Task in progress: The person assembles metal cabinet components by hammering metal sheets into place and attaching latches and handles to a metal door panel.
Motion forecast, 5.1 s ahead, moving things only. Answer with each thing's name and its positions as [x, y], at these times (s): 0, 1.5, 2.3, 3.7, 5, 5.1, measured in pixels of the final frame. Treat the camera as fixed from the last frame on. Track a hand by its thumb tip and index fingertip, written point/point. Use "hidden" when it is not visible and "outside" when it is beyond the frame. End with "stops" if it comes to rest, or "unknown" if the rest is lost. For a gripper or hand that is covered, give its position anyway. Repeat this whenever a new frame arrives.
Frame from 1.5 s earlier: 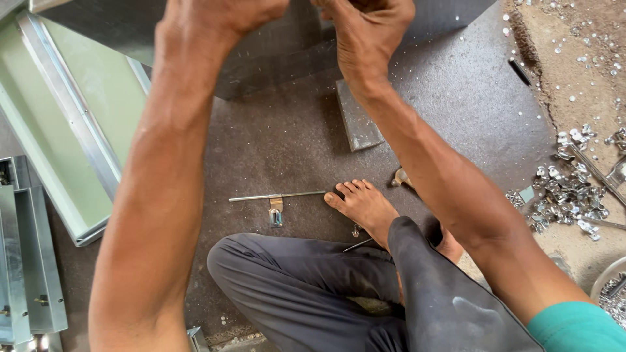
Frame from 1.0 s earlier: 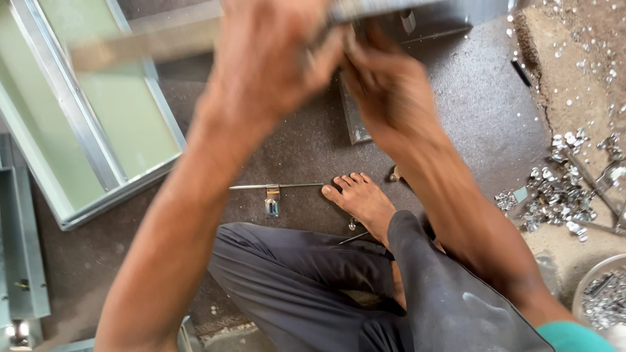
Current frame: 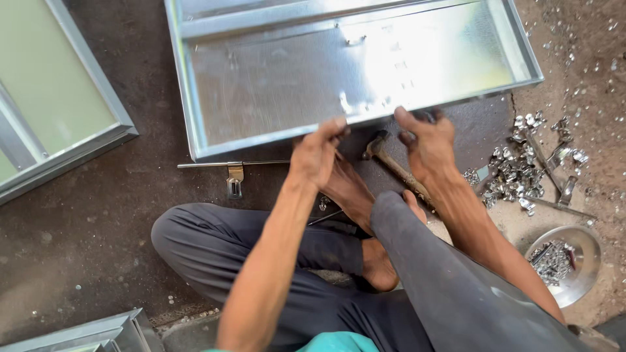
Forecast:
shiny sheet-metal door panel: [352, 54] [354, 77] [359, 52] [359, 45] [354, 60] [358, 39]
wooden-handled hammer: [396, 170] [390, 133] [412, 159] [399, 145] [524, 162] [393, 122]
left hand: [337, 121]/[335, 111] [337, 133]/[325, 119] [331, 136]/[330, 128] [239, 85]/[235, 86] [258, 96]/[229, 98] [260, 95]/[227, 106]
right hand: [401, 109]/[417, 94] [412, 169]/[408, 179] [419, 200]/[419, 200] [403, 141]/[409, 119] [332, 147]/[327, 139] [333, 151]/[330, 142]

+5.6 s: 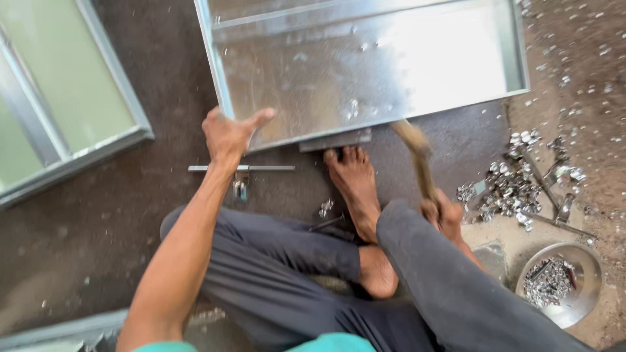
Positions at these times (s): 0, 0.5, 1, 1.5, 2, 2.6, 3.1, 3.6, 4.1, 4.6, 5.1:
shiny sheet-metal door panel: [362, 44] [372, 42] [346, 57] [376, 104] [376, 104] [376, 104] [380, 93] [347, 83] [328, 95] [331, 105] [359, 133]
wooden-handled hammer: [421, 164] [420, 170] [432, 192] [432, 192] [432, 192] [432, 192] [432, 192] [432, 192] [432, 192] [432, 192] hidden
steel latch rod with hasp: [242, 169] [242, 169] [242, 169] [251, 165] [255, 156] [300, 169] [271, 149] [271, 177] [311, 120] [299, 122] [348, 92]
small metal latch bracket: [326, 207] [326, 207] [326, 207] [326, 207] [341, 181] [362, 144] [310, 112] [298, 152] [372, 120] [357, 124] [407, 96]
left hand: [273, 114]/[243, 124] [260, 138]/[302, 81] [283, 42]/[283, 42] [288, 183]/[291, 162] [263, 144]/[270, 129] [325, 165]/[341, 138] [295, 120]/[303, 105] [281, 164]/[289, 148] [347, 124]/[370, 112] [348, 133]/[355, 116] [393, 87]/[402, 79]
right hand: [334, 159]/[341, 147] [435, 194]/[448, 184] [385, 143]/[376, 134] [389, 164]/[382, 175] [337, 219]/[327, 212] [367, 151]/[364, 137] [447, 101]/[477, 82] [453, 140]/[467, 121] [480, 183]/[480, 178] [484, 186]/[485, 183] [468, 190]/[475, 189]

